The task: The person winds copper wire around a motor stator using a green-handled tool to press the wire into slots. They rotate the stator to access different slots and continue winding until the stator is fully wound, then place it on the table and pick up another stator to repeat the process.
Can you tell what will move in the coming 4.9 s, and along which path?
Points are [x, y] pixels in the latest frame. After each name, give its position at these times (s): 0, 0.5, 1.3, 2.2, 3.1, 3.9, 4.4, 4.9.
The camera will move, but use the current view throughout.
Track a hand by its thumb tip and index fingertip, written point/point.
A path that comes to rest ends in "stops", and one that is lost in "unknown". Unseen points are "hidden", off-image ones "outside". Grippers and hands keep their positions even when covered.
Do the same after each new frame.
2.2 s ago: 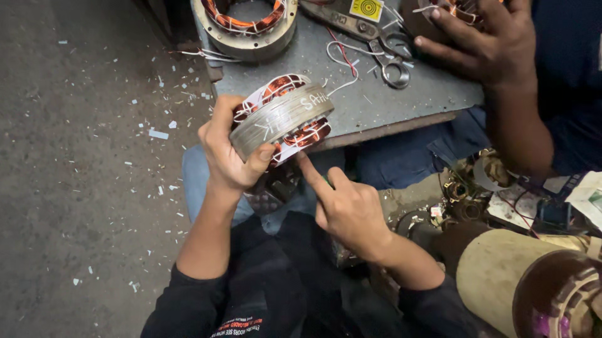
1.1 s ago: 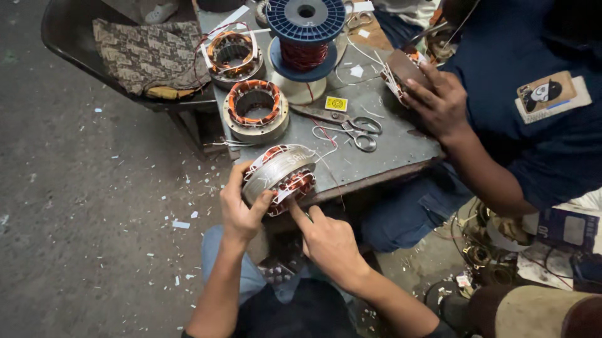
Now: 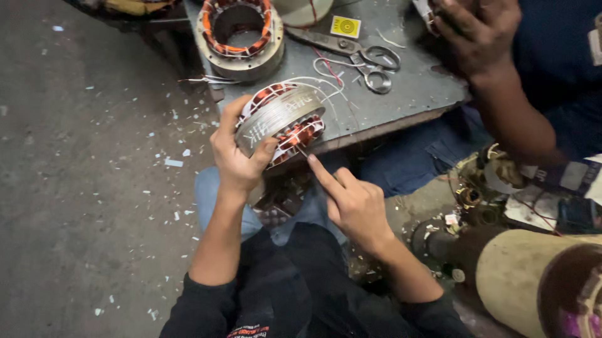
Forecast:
green-handled tool: [308, 157] [304, 149] [312, 169] [301, 154] hidden hidden [301, 154] [308, 164]
left hand: [276, 141]/[251, 99] [275, 139]/[251, 98] [282, 144]/[255, 107] [267, 144]/[245, 106] [273, 155]/[247, 117] [273, 139]/[246, 110] [270, 141]/[254, 106] [276, 145]/[255, 119]
right hand: [332, 191]/[310, 156] [343, 177]/[310, 146] [315, 198]/[299, 156] [318, 181]/[303, 154] [305, 197]/[288, 163] [312, 182]/[296, 146] [319, 180]/[305, 151] [325, 190]/[301, 151]

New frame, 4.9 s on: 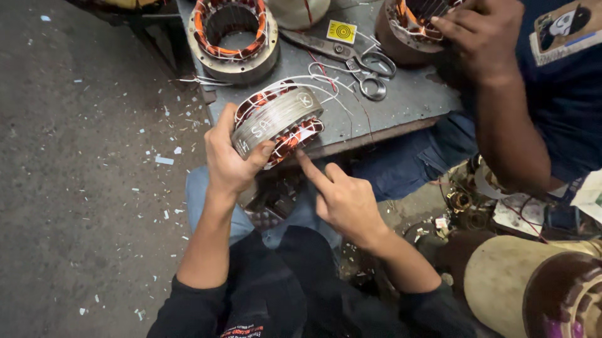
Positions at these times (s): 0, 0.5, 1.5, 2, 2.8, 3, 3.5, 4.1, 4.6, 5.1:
green-handled tool: [306, 164] [311, 175] [304, 168] [300, 165] [297, 156] [313, 181] [301, 173] [294, 165] [291, 161] [301, 180]
left hand: [275, 144]/[254, 118] [274, 148]/[255, 118] [273, 133]/[256, 110] [266, 137]/[248, 106] [267, 141]/[251, 106] [268, 139]/[250, 107] [269, 138]/[250, 106] [260, 144]/[243, 109] [262, 142]/[244, 106] [268, 148]/[250, 114]
right hand: [323, 191]/[299, 151] [312, 192]/[295, 151] [308, 178]/[299, 146] [321, 200]/[300, 163] [322, 194]/[298, 154] [312, 197]/[292, 153] [300, 187]/[291, 145] [313, 196]/[298, 164] [314, 193]/[294, 158] [299, 198]/[285, 155]

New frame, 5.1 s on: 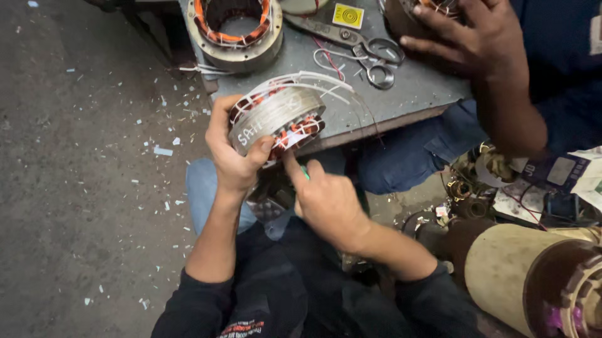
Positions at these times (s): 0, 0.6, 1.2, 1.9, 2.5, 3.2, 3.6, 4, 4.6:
silver stator with copper windings and white lettering: [277, 120] [276, 120] [276, 123] [276, 132] [274, 135] [265, 126] [255, 122] [258, 124] [255, 132]
green-handled tool: [305, 172] [306, 170] hidden hidden hidden hidden hidden hidden [292, 181]
left hand: [271, 140]/[251, 104] [267, 134]/[248, 101] [266, 140]/[248, 107] [273, 150]/[250, 118] [274, 159]/[255, 121] [272, 144]/[252, 107] [254, 140]/[239, 107] [251, 142]/[236, 110] [242, 156]/[222, 120]
right hand: [303, 190]/[288, 146] [291, 179]/[285, 143] [298, 184]/[287, 149] [302, 198]/[292, 167] [306, 196]/[300, 177] [292, 187]/[288, 165] [275, 189]/[270, 156] [278, 190]/[271, 153] [284, 196]/[272, 157]

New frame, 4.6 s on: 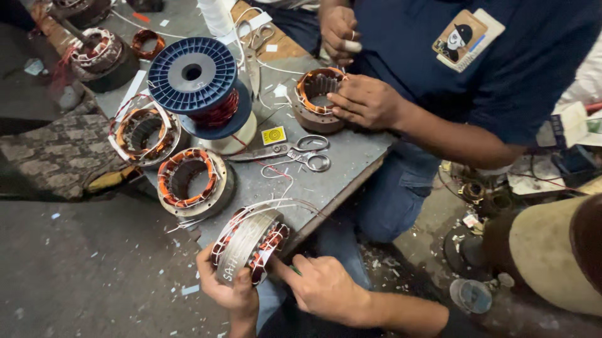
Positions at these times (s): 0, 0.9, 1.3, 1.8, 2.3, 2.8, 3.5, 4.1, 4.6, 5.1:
silver stator with copper windings and white lettering: [249, 244] [255, 242] [256, 243] [258, 245] [256, 243] [251, 238] [256, 238] [251, 243] [233, 258] [158, 155]
green-handled tool: [294, 269] [300, 273] hidden hidden hidden [273, 277] [351, 225] [314, 190] [316, 187] [313, 181]
left hand: [245, 272]/[222, 244] [246, 277]/[221, 244] [246, 280]/[220, 243] [249, 280]/[222, 245] [247, 276]/[224, 246] [247, 263]/[221, 237] [238, 262]/[233, 240] [224, 255]/[237, 237] [177, 278]/[193, 287] [158, 169]/[153, 176]
right hand: [294, 284]/[271, 258] [300, 286]/[273, 260] [304, 282]/[278, 263] [305, 286]/[279, 264] [303, 296]/[273, 267] [307, 296]/[278, 274] [345, 225]/[347, 208] [306, 188]/[306, 170] [309, 186]/[308, 169] [308, 180]/[305, 164]

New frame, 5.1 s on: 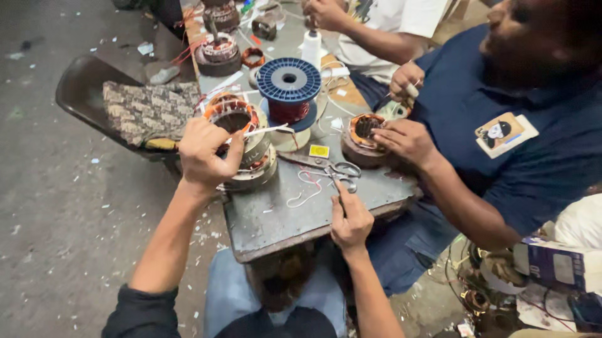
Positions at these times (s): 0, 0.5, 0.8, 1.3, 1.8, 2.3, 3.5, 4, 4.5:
silver stator with copper windings and white lettering: [235, 127] [239, 128] [239, 127] [235, 129] [229, 174] stops
green-handled tool: [340, 197] [339, 196] [340, 198] [339, 200] [339, 198] [331, 195] [343, 216] [345, 240] [347, 263]
left hand: [240, 132]/[234, 135] [248, 136]/[234, 144] [249, 137]/[233, 142] [274, 152]/[266, 130] [322, 160]/[318, 156] [344, 181]/[343, 176] [181, 6]/outside unknown
right hand: [335, 195]/[339, 180] [333, 196]/[338, 181] [335, 195]/[339, 180] [332, 195]/[337, 182] [334, 196]/[339, 182] [327, 190]/[330, 179] [347, 184]/[353, 178] [374, 185]/[379, 181] [365, 230]/[368, 227]

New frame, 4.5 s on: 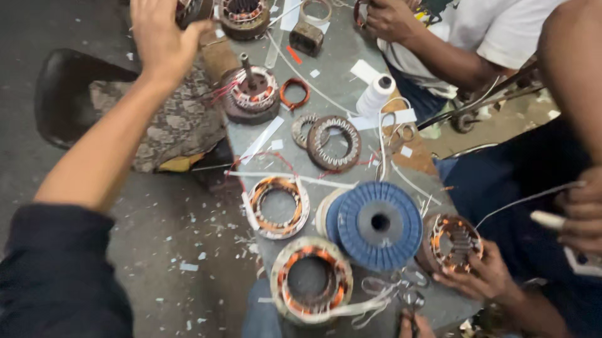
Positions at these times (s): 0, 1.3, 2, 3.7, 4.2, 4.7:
green-handled tool: [413, 324] outside [438, 319] outside outside hidden
rusty brown stator with red and black leads: [191, 11] outside [347, 335] outside hidden hidden
left hand: [204, 38]/[183, 10] outside [333, 334]/[338, 315] outside unknown
right hand: [432, 289]/[435, 285] outside [422, 319]/[431, 313] outside outside outside

